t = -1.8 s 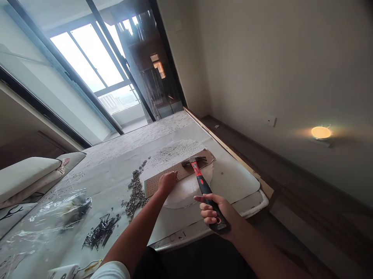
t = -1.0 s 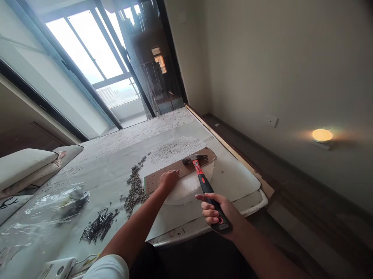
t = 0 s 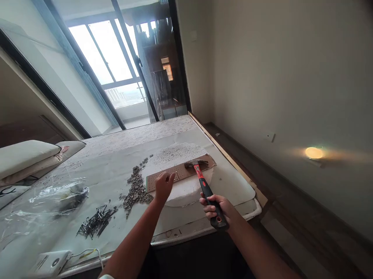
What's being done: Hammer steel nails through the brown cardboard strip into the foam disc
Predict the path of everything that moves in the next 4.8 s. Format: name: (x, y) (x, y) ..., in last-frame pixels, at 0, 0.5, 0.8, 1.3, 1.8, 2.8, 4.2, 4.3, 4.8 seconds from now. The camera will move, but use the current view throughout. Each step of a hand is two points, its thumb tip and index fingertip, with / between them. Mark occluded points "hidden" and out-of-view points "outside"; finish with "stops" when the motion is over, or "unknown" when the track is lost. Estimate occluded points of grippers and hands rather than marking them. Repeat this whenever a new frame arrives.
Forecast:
red and black claw hammer: (206, 190) (196, 189) (188, 192) (184, 187) (186, 184) (196, 195) (217, 182) (218, 181) (215, 183)
steel nail: hidden hidden (144, 222) (144, 222) (144, 222) (147, 223) (180, 174) stops
left hand: (174, 175)/(173, 182) (162, 194)/(164, 190) (161, 195)/(163, 193) (160, 196)/(164, 193) (161, 196)/(164, 194) (150, 221)/(147, 223) (180, 168)/(177, 176) stops
right hand: (207, 198)/(204, 195) (202, 217)/(201, 204) (194, 221)/(194, 206) (190, 220)/(191, 203) (190, 217)/(193, 199) (196, 210)/(194, 201) (216, 193)/(211, 187) stops

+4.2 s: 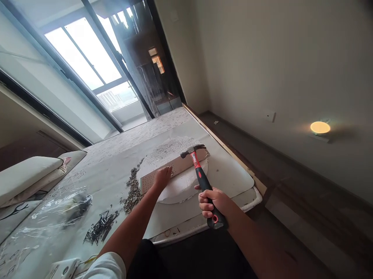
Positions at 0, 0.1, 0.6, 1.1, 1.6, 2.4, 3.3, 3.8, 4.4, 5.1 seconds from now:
red and black claw hammer: (203, 181) (204, 181) (201, 183) (201, 182) (200, 184) (193, 189) (172, 194) (168, 191) (174, 191) (172, 192)
left hand: (171, 167)/(170, 176) (171, 168)/(171, 176) (171, 168)/(171, 176) (173, 169)/(171, 177) (175, 171)/(173, 178) (162, 187)/(163, 183) (160, 192)/(163, 187) stops
right hand: (201, 195)/(198, 187) (201, 194)/(197, 187) (199, 196)/(196, 189) (199, 196)/(197, 189) (198, 198)/(195, 191) (194, 214)/(193, 199) (179, 231)/(181, 206) (175, 222)/(178, 198) (184, 221)/(184, 200) (183, 220)/(182, 199)

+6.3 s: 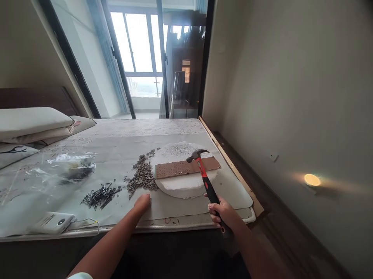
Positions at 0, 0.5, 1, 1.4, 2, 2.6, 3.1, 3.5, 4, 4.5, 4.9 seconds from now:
red and black claw hammer: (208, 187) (215, 183) (217, 184) (216, 185) (216, 187) (216, 187) (214, 187) (214, 187) (215, 188) (215, 178) (210, 171)
steel nail: hidden (174, 190) (190, 168) (189, 166) (190, 166) (192, 166) (191, 167) (192, 166) (190, 166) hidden hidden
left hand: (150, 201)/(150, 202) (174, 188)/(172, 188) (192, 161)/(188, 169) (190, 162)/(185, 168) (191, 162)/(187, 169) (193, 164)/(187, 170) (193, 165)/(187, 171) (193, 166)/(187, 171) (186, 166)/(183, 169) (179, 175)/(181, 173) (178, 176)/(181, 175)
right hand: (209, 206)/(205, 195) (221, 200)/(214, 188) (228, 199)/(218, 187) (228, 199)/(218, 187) (226, 200)/(218, 189) (226, 200)/(216, 188) (223, 200)/(215, 189) (222, 200)/(214, 190) (219, 204)/(214, 193) (217, 201)/(213, 187) (213, 195)/(210, 182)

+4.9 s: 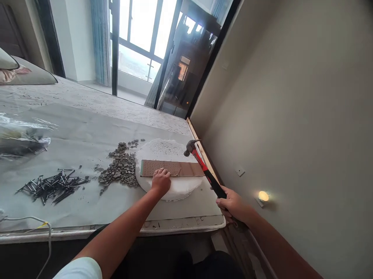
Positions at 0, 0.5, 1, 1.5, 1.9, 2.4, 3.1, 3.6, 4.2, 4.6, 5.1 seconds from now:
red and black claw hammer: (211, 180) (206, 185) (201, 193) (198, 201) (195, 211) (143, 211) stops
left hand: (168, 178)/(171, 177) (168, 179)/(171, 177) (169, 179)/(172, 177) (168, 180)/(171, 177) (154, 168)/(157, 162) (123, 173)/(121, 174) (162, 198)/(167, 200) (150, 200)/(155, 203) (156, 198)/(160, 199) (162, 190)/(166, 186) (169, 186)/(170, 193)
right hand: (217, 205)/(210, 190) (214, 208)/(206, 193) (211, 216)/(202, 203) (202, 223)/(198, 211) (205, 245)/(197, 227) (170, 223)/(160, 211) (181, 175)/(181, 179) (178, 176)/(179, 178) (178, 176)/(179, 177) (177, 175)/(177, 176) (176, 174)/(175, 177)

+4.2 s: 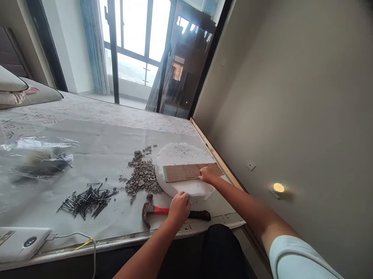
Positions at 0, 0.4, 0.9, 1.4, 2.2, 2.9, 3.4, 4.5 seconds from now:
small bunch of steel nails: hidden hidden (197, 187) (197, 186) (195, 186) (191, 182) (189, 185) (185, 181)
left hand: (188, 199)/(192, 200) (192, 191)/(194, 187) (197, 188)/(199, 194) (196, 187)/(199, 191) (194, 186)/(197, 189) (194, 176)/(194, 181) (192, 177)/(192, 180) (191, 178)/(189, 180)
right hand: (200, 177)/(201, 178) (202, 176)/(201, 177) (201, 175)/(200, 178) (202, 176)/(201, 179) (200, 175)/(200, 178) (192, 178)/(191, 180) unknown

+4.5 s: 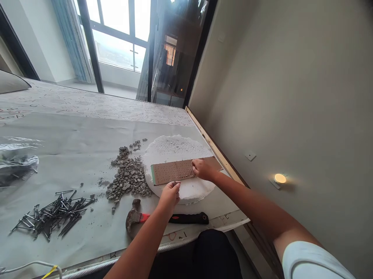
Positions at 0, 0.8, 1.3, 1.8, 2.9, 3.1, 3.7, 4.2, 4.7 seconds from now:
left hand: (182, 182)/(180, 184) (178, 182)/(179, 181) (178, 183)/(179, 183) (176, 184)/(177, 184) (177, 185)/(178, 183) (175, 186)/(176, 181) (177, 188)/(176, 183) (177, 187)/(176, 181) (175, 184)/(177, 182)
right hand: (194, 168)/(193, 169) (191, 174)/(191, 177) (192, 177)/(192, 179) (191, 176)/(191, 178) (180, 180)/(177, 178) unknown

